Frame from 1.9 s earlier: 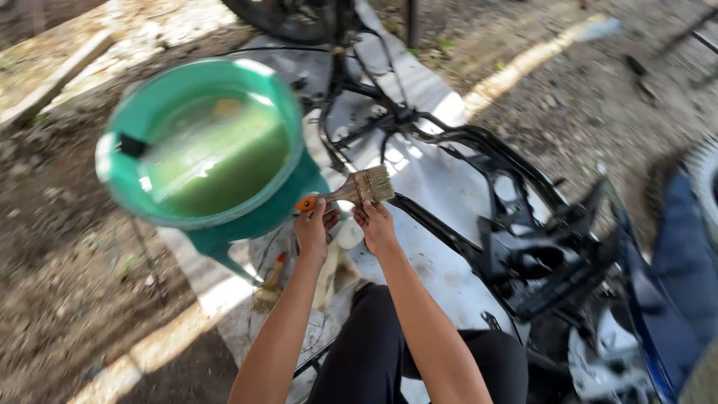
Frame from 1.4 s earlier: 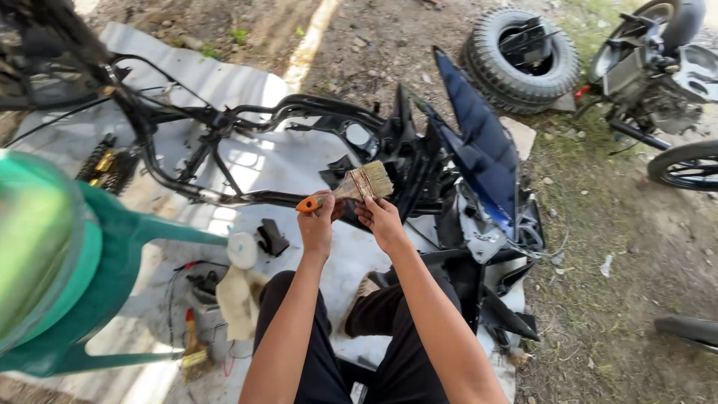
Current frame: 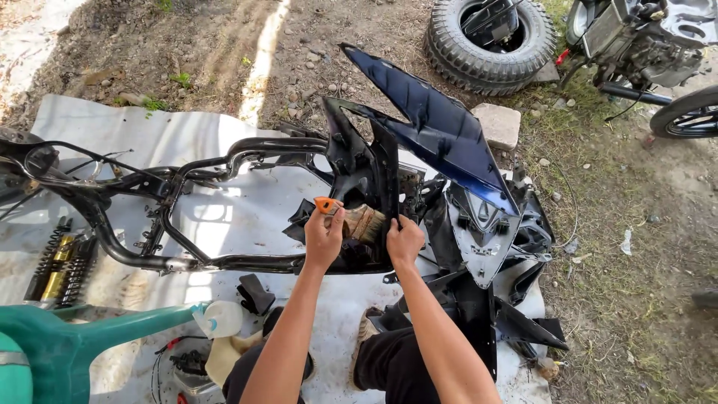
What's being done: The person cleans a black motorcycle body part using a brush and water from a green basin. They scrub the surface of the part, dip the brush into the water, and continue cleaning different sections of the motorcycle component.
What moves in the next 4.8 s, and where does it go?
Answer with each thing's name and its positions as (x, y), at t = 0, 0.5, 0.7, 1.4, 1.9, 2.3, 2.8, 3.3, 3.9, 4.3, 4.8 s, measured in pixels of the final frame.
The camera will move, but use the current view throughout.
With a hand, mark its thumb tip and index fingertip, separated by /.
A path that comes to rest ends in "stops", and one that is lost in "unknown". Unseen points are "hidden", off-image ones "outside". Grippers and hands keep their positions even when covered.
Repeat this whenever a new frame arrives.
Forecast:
paintbrush with orange-tipped handle: (353, 219) (366, 225) (367, 224) (351, 213) (375, 240) (341, 257) (335, 232) (379, 205) (380, 205) (390, 198) (380, 241)
left hand: (341, 210)/(341, 207) (357, 213)/(356, 211) (358, 212)/(355, 211) (345, 209)/(343, 207) (378, 236)/(370, 233) (343, 255)/(338, 245) (341, 227)/(335, 223) (388, 204)/(381, 197) (388, 200)/(380, 196) (397, 190)/(391, 189) (383, 236)/(377, 237)
right hand: (393, 218)/(398, 215) (400, 226)/(407, 221) (400, 226)/(409, 220) (392, 225)/(407, 226) (407, 222)/(411, 224) (392, 230)/(402, 220) (389, 234)/(399, 221) (389, 235)/(395, 222) (398, 227)/(394, 222) stops

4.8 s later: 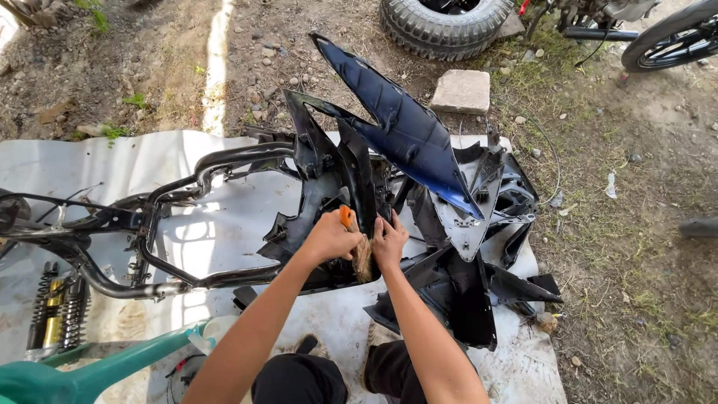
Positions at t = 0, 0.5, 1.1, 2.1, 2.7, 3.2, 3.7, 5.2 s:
paintbrush with orange-tipped handle: (357, 241) (339, 159) (353, 168) (318, 182) (291, 210) (303, 211) (291, 230) (348, 235)
left hand: (359, 235)/(354, 237) (346, 156)/(337, 152) (357, 163)/(351, 160) (321, 176)/(317, 176) (292, 195)/(286, 198) (312, 213)/(309, 204) (295, 226)/(292, 219) (348, 235)/(346, 230)

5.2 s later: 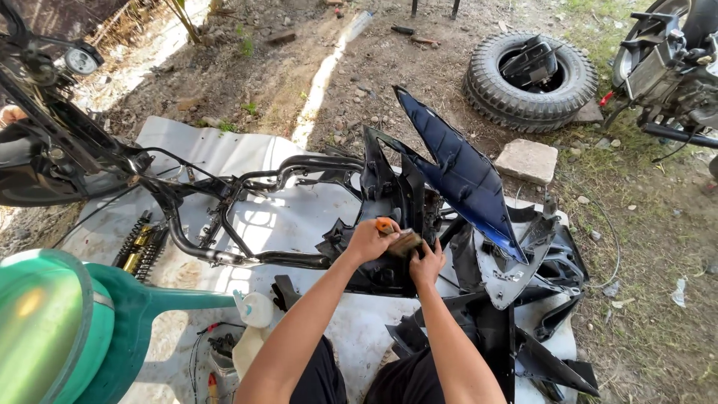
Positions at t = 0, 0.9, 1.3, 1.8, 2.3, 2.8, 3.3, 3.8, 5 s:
paintbrush with orange-tipped handle: (397, 237) (405, 250) (410, 263) (372, 266) (331, 250) (312, 244) (348, 257) (325, 241) (369, 262)
left hand: (398, 236)/(396, 232) (411, 253)/(406, 249) (419, 260)/(414, 255) (379, 269)/(378, 266) (333, 247)/(334, 244) (314, 237)/(312, 236) (351, 247)/(349, 245) (330, 239)/(328, 238) (374, 271)/(373, 266)

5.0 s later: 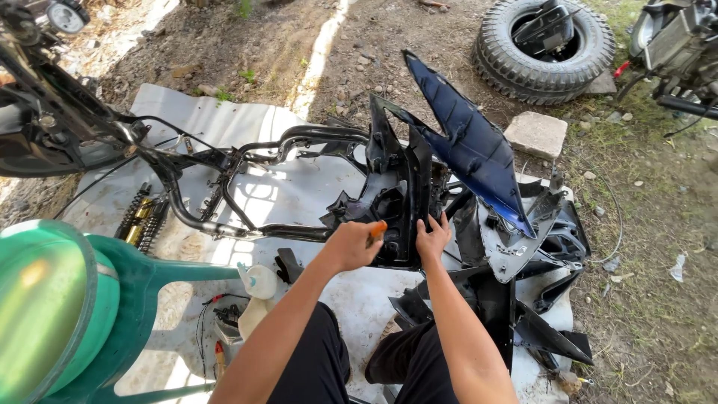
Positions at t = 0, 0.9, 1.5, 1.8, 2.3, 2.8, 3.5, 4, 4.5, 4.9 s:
paintbrush with orange-tipped handle: (375, 233) (406, 229) (362, 213) (343, 202) (382, 209) (347, 199) (335, 210) (360, 225) (386, 182) (365, 220)
black and blue motorcycle fairing panel: (426, 165) (422, 167) (429, 169) (430, 171) (428, 171) (429, 170) (426, 171) (442, 175) (439, 179) (438, 182)
left hand: (380, 243)/(379, 238) (408, 217)/(405, 216) (364, 205)/(361, 203) (353, 197)/(347, 191) (387, 206)/(384, 204) (357, 194)/(351, 187) (332, 200)/(328, 197) (363, 218)/(359, 215) (389, 180)/(386, 177) (368, 216)/(364, 213)
right hand: (419, 221)/(427, 213) (431, 218)/(425, 232) (421, 227)/(429, 221) (421, 230)/(429, 220) (419, 229)/(427, 222) (420, 230)/(428, 220) (420, 229)/(426, 215) (433, 244)/(441, 232) (428, 249)/(437, 235) (428, 252)/(438, 239)

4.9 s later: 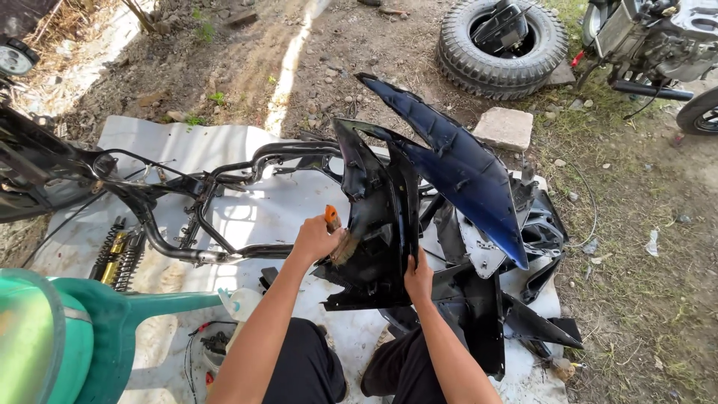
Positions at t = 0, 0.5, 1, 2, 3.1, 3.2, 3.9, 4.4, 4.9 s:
paintbrush with orange-tipped handle: (339, 236) (372, 195) (355, 207) (403, 248) (399, 189) (398, 198) (396, 157) (352, 185) (396, 208)
left hand: (342, 232)/(337, 229) (378, 195)/(375, 188) (359, 204)/(355, 202) (404, 244)/(401, 240) (406, 192)/(403, 189) (405, 192)/(402, 191) (399, 155)/(396, 150) (356, 183)/(351, 181) (399, 212)/(394, 206)
right hand: (409, 259)/(417, 244) (407, 259)/(413, 244) (409, 258)/(415, 244) (424, 252)/(414, 244) (416, 204)/(433, 188) (425, 180)/(446, 162) (415, 189)/(434, 170) (410, 198)/(430, 172) (403, 220)/(407, 193)

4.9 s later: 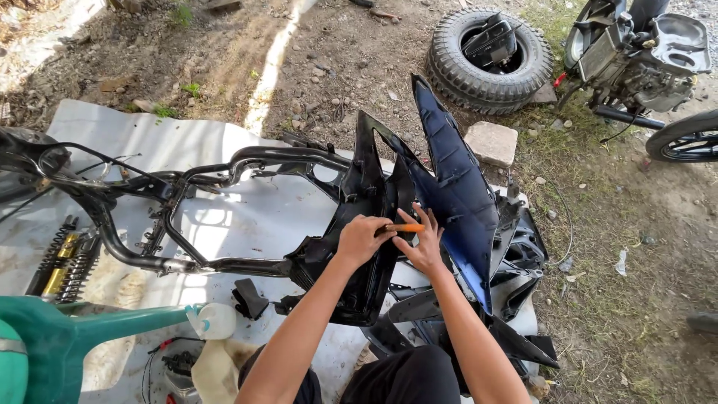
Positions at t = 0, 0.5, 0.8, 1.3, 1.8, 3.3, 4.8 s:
paintbrush with orange-tipped handle: (390, 228) (410, 221) (430, 206) (417, 198) (406, 174) (409, 155) (461, 162)
left hand: (395, 233)/(390, 226) (373, 250)/(365, 230) (373, 256)/(370, 229) (375, 254)/(375, 226) (376, 257)/(375, 228) stops
right hand: (396, 239)/(401, 211) (415, 215)/(414, 210) (441, 198)/(447, 189) (428, 188)/(437, 186) (416, 169)/(424, 164) (419, 158)/(427, 153) (479, 157)/(489, 152)

